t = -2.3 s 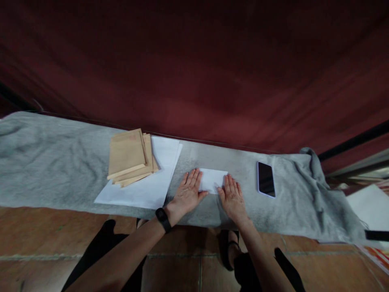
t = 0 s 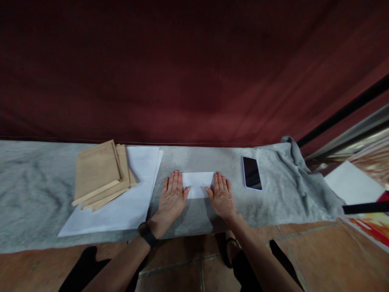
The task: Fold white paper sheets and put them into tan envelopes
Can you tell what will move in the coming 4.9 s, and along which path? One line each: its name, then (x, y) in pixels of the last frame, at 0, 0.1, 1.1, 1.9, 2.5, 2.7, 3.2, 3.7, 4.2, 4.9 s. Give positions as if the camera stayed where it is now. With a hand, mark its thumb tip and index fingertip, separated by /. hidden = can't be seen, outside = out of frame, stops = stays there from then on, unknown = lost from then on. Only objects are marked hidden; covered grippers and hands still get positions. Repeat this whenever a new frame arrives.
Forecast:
left hand: (187, 188)/(180, 174) (188, 188)/(182, 173) (196, 195)/(189, 178) (190, 192)/(185, 177) (194, 192)/(191, 177) (192, 191)/(187, 176) (187, 190)/(182, 176) (198, 200)/(200, 183) (200, 199)/(191, 180) (193, 196)/(183, 179)
right hand: (207, 189)/(216, 175) (207, 188)/(215, 174) (200, 192)/(206, 177) (207, 191)/(214, 175) (202, 192)/(206, 178) (205, 192)/(210, 177) (209, 190)/(216, 176) (198, 197)/(200, 181) (204, 194)/(209, 178) (208, 193)/(215, 177)

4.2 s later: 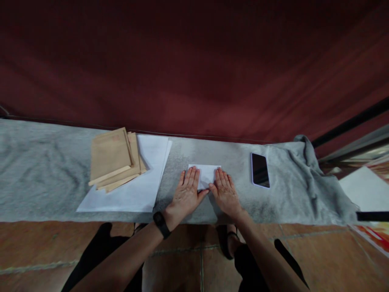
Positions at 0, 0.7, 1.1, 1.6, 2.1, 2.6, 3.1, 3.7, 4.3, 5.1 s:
folded white paper sheet: (205, 177) (205, 177) (204, 175) (204, 177) (205, 177) (203, 164) (202, 177) stops
left hand: (206, 190)/(199, 171) (200, 187)/(190, 170) (200, 184)/(201, 169) (197, 179)/(196, 166) (195, 172)/(197, 166) (196, 176)/(202, 178) (191, 190)/(201, 191) (196, 184)/(198, 171) (198, 182)/(188, 166) (197, 180)/(191, 166)
right hand: (211, 186)/(216, 172) (214, 185)/(222, 171) (206, 184)/(208, 170) (208, 182)/(215, 169) (215, 177)/(220, 166) (236, 164)/(235, 155) (207, 181)/(206, 169) (199, 184)/(200, 171) (206, 181)/(213, 168) (211, 182)/(218, 169)

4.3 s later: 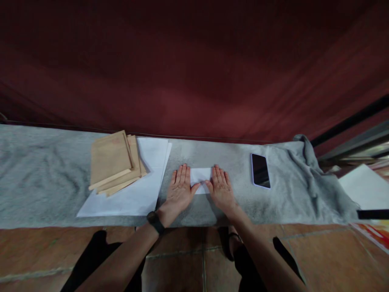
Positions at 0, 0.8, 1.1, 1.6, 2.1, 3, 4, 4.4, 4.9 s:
left hand: (198, 184)/(188, 168) (198, 182)/(191, 168) (215, 189)/(212, 176) (216, 180)/(212, 168) (222, 190)/(224, 178) (211, 179)/(208, 164) (210, 192)/(213, 176) (210, 196)/(213, 179) (202, 190)/(200, 174)
right hand: (207, 182)/(213, 169) (212, 184)/(218, 170) (213, 184)/(218, 170) (210, 195)/(212, 181) (206, 209)/(204, 196) (212, 202)/(211, 186) (210, 188)/(211, 172) (206, 187)/(207, 173) (208, 184)/(212, 171)

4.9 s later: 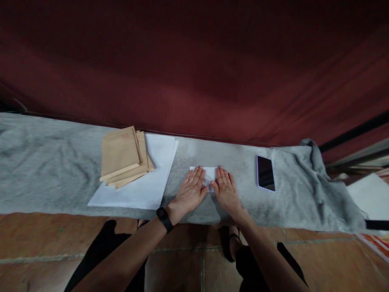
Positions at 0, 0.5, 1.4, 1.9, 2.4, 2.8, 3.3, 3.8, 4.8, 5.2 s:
left hand: (206, 188)/(205, 173) (200, 184)/(193, 167) (210, 198)/(208, 179) (205, 193)/(207, 180) (201, 186)/(203, 174) (204, 185)/(203, 171) (206, 187)/(201, 170) (205, 187)/(201, 169) (207, 191)/(206, 176) (203, 187)/(198, 170)
right hand: (213, 183)/(217, 171) (216, 182)/(222, 170) (211, 186)/(214, 172) (217, 184)/(221, 171) (214, 182)/(218, 169) (207, 185)/(210, 171) (216, 183)/(220, 170) (221, 181)/(225, 169) (207, 186)/(207, 172) (212, 183)/(216, 170)

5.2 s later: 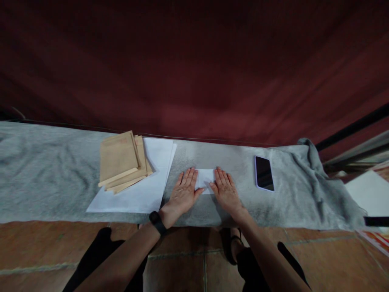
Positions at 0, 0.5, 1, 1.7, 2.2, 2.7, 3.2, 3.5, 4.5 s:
left hand: (202, 189)/(197, 173) (198, 187)/(193, 172) (198, 196)/(203, 185) (195, 195)/(202, 188) (199, 194)/(203, 186) (198, 194)/(203, 186) (196, 188)/(200, 179) (197, 186)/(199, 177) (203, 198)/(206, 180)
right hand: (211, 184)/(215, 172) (218, 182)/(222, 170) (225, 180)/(222, 170) (224, 179)/(221, 171) (222, 177)/(219, 172) (222, 175)/(221, 177) (223, 175)/(223, 175) (225, 176)/(225, 167) (201, 195)/(201, 179)

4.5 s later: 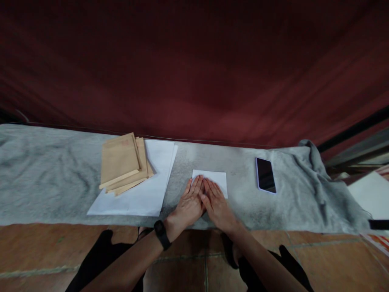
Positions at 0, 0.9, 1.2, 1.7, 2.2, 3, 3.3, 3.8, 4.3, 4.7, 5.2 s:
left hand: (205, 200)/(207, 182) (198, 198)/(199, 181) (200, 197)/(197, 179) (202, 197)/(193, 179) (203, 192)/(199, 176) (205, 189)/(203, 173) (200, 197)/(202, 181) (197, 182)/(202, 181) (194, 179)/(194, 163) (193, 180)/(198, 166) (209, 200)/(207, 182)
right hand: (202, 197)/(203, 181) (205, 202)/(212, 183) (208, 201)/(216, 182) (212, 199)/(221, 181) (214, 194)/(221, 177) (211, 187)/(215, 174) (222, 184)/(218, 173) (227, 186)/(219, 176) (220, 180)/(219, 184) (221, 183)/(222, 181) (218, 182)/(217, 177)

